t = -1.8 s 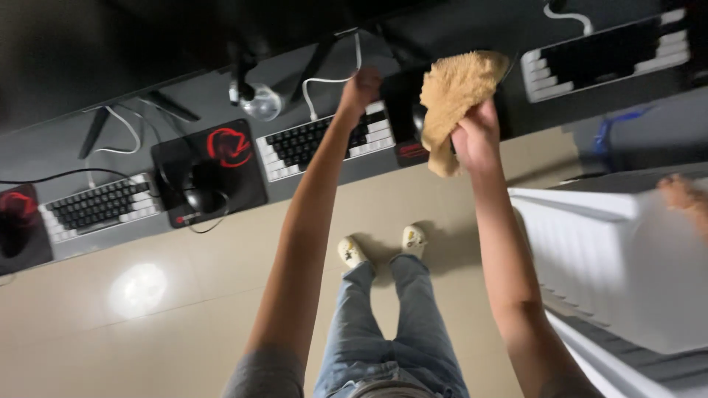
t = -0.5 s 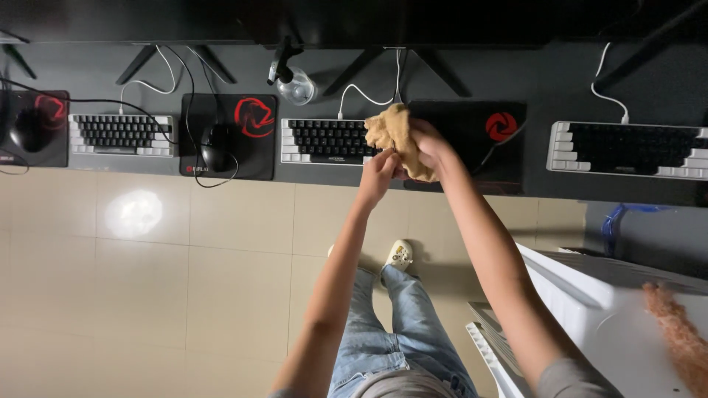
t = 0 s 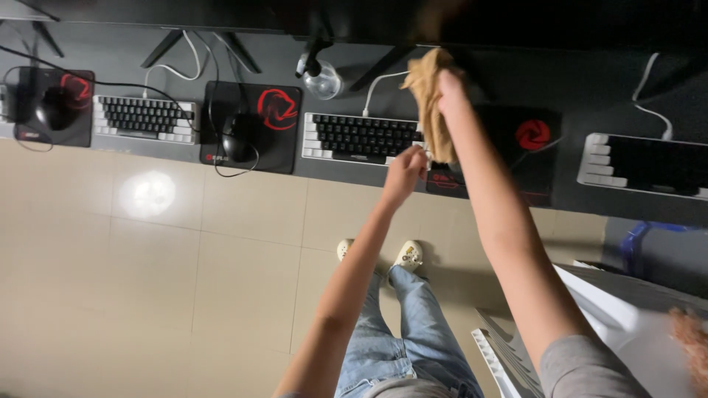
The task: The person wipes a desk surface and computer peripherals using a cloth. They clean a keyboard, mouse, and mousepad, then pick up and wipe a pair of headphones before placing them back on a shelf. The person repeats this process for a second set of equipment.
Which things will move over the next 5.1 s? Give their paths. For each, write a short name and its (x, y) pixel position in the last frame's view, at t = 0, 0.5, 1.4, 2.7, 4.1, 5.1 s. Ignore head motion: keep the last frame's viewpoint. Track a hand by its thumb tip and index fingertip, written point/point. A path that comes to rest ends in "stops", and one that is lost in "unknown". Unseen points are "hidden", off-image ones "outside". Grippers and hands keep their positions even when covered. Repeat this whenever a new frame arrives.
tan cleaning cloth: (429, 97) (425, 81) (414, 126) (475, 163) (484, 188) (474, 177)
black wired mouse: (468, 157) (468, 157) (468, 157) hidden (445, 158) (471, 150)
left hand: (419, 150)/(423, 162) (416, 153)/(421, 167) (389, 150)/(391, 144) (481, 121)/(472, 114) (450, 168)/(450, 150) (440, 169)/(472, 167)
right hand: (418, 64)/(415, 61) (436, 40)/(441, 39) (420, 118)/(413, 113) (479, 159)/(470, 146) (464, 211)/(476, 192) (472, 196)/(477, 183)

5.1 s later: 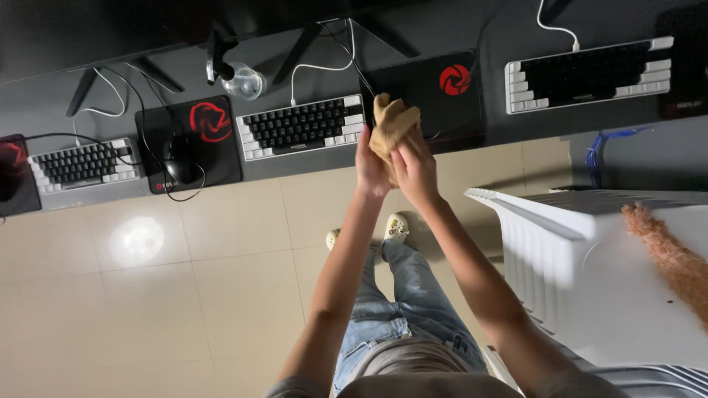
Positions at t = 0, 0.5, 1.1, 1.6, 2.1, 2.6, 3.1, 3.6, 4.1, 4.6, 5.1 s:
tan cleaning cloth: (392, 128) (426, 178) (414, 182) (430, 176) (389, 114) (341, 67) (335, 33) (347, 76) (361, 142) (435, 120) (400, 130)
black wired mouse: (404, 102) (415, 94) (424, 66) stops
left hand: (364, 128)/(394, 119) (411, 88)/(405, 88) (405, 95)/(391, 84) (358, 63)/(354, 50) (341, 88)/(345, 68) (331, 86)/(331, 87) (332, 75)/(333, 79) (332, 106)/(335, 102) (349, 112)/(358, 107) (368, 98)/(376, 100) (381, 87)/(382, 91)
right hand: (395, 148)/(396, 133) (433, 175)/(436, 156) (404, 191)/(410, 150) (409, 162)/(407, 132) (404, 116)/(387, 110) (338, 33)/(337, 37) outside (348, 57)/(346, 57) (358, 140)/(367, 138) (446, 140)/(451, 122) (418, 120)/(407, 98)

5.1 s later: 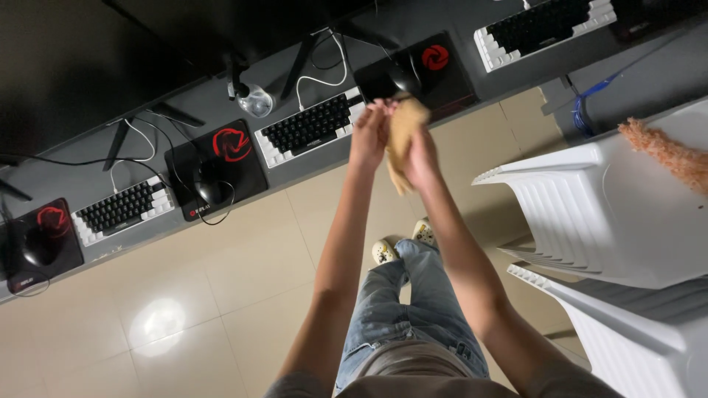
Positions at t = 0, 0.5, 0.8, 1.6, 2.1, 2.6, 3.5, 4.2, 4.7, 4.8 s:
tan cleaning cloth: (404, 135) (391, 119) (404, 105) (456, 94) (485, 86) (461, 92) (371, 38) outside outside outside
left hand: (379, 106)/(380, 108) (357, 121)/(363, 118) (356, 121)/(362, 116) (405, 129)/(402, 124) (433, 114)/(436, 121) (444, 98)/(439, 76) (367, 29)/(340, 18) outside outside outside
right hand: (415, 121)/(402, 109) (406, 97)/(402, 92) (415, 93)/(412, 88) (477, 63)/(471, 58) (495, 40)/(491, 35) (449, 68)/(451, 55) outside outside outside outside

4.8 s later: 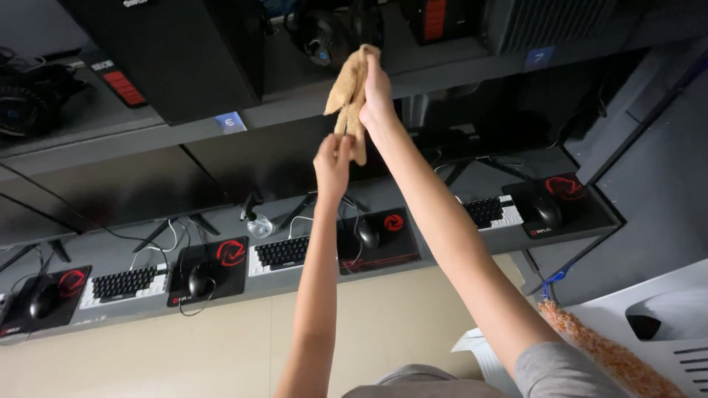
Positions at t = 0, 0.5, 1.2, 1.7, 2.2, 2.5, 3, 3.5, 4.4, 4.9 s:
tan cleaning cloth: (350, 97) (415, 197) (440, 215) (401, 271) (408, 269) (417, 262) (401, 300) (433, 329) (417, 262) (423, 284)
black wired headphones: (335, 31) (385, 107) (384, 238) (359, 242) (372, 253) (365, 249) (346, 240) (355, 255) (406, 306) (396, 288)
left hand: (346, 137)/(350, 138) (325, 152)/(342, 135) (391, 227)/(405, 214) (353, 234)/(372, 224) (369, 245)/(388, 239) (336, 243)/(356, 227) (305, 248)/(322, 224) (320, 253)/(338, 237) (412, 281)/(409, 286) (388, 290)/(385, 290)
right hand: (371, 53)/(356, 57) (440, 163)/(415, 162) (428, 238)/(426, 211) (401, 317)/(399, 297) (402, 257)/(406, 255) (403, 295)/(406, 271) (413, 310)/(414, 300) (433, 338)/(427, 319) (401, 251)/(397, 242) (433, 258)/(409, 259)

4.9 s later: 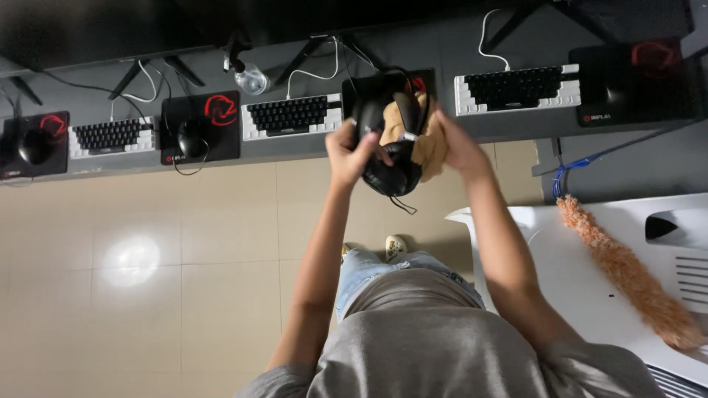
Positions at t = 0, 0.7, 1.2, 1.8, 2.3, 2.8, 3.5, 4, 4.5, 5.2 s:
tan cleaning cloth: (423, 137) (422, 169) (412, 149) (393, 134) (405, 177) (393, 135) (405, 142) (412, 190) (436, 182) (425, 124)
black wired headphones: (389, 135) (381, 128) (393, 125) (403, 96) (431, 116) (420, 107) (429, 109) (399, 133) (400, 140) (405, 103)
left hand: (378, 134)/(376, 136) (328, 129)/(352, 136) (335, 128)/(363, 126) (358, 115)/(357, 101) (384, 120)/(380, 97) (375, 111)/(376, 95) (385, 116)/(389, 102) (372, 130)/(393, 132) (368, 138)/(391, 138) (371, 123)/(365, 121)
right hand: (438, 106)/(412, 108) (436, 144)/(411, 141) (453, 118)/(425, 117) (402, 141)/(388, 130) (391, 92)/(402, 67) (380, 158)/(396, 131) (387, 160)/(405, 130) (414, 146)/(424, 138) (460, 130)/(439, 136) (390, 154)/(393, 129)

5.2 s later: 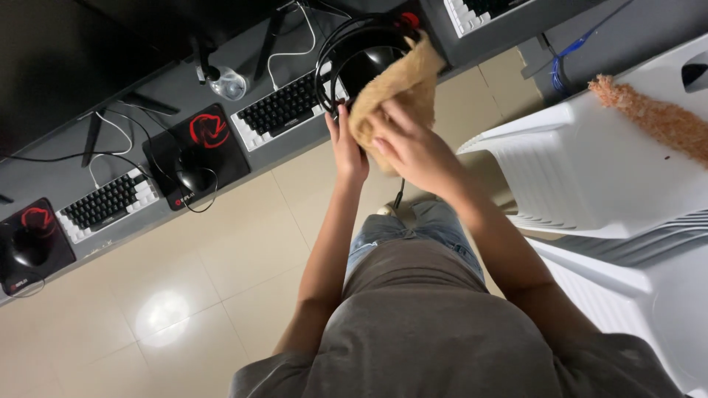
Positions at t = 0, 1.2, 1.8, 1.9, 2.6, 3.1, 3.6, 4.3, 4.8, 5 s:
tan cleaning cloth: (398, 97) (388, 146) (386, 133) (376, 125) (429, 80) (408, 93) (414, 102) (394, 128) (406, 129) (431, 124)
black wired headphones: (365, 77) (408, 76) (413, 99) (405, 93) (388, 110) (391, 123) (397, 129) (387, 148) (381, 147) (390, 140)
left hand: (339, 113)/(331, 112) (359, 99)/(366, 97) (364, 108)/(367, 106) (357, 104)/(360, 98) (387, 113)/(368, 110) (397, 131)/(378, 112) (404, 142)/(390, 125) (400, 152)/(384, 134) (392, 136)/(375, 124) (379, 119)/(367, 112)
right hand: (374, 142)/(367, 115) (374, 99)/(370, 83) (387, 87)/(376, 99) (378, 100)/(367, 99) (468, 108)/(432, 82) (407, 110)/(388, 92) (415, 105)/(412, 84) (390, 129)/(388, 109) (404, 136)/(403, 118) (432, 123)/(425, 111)

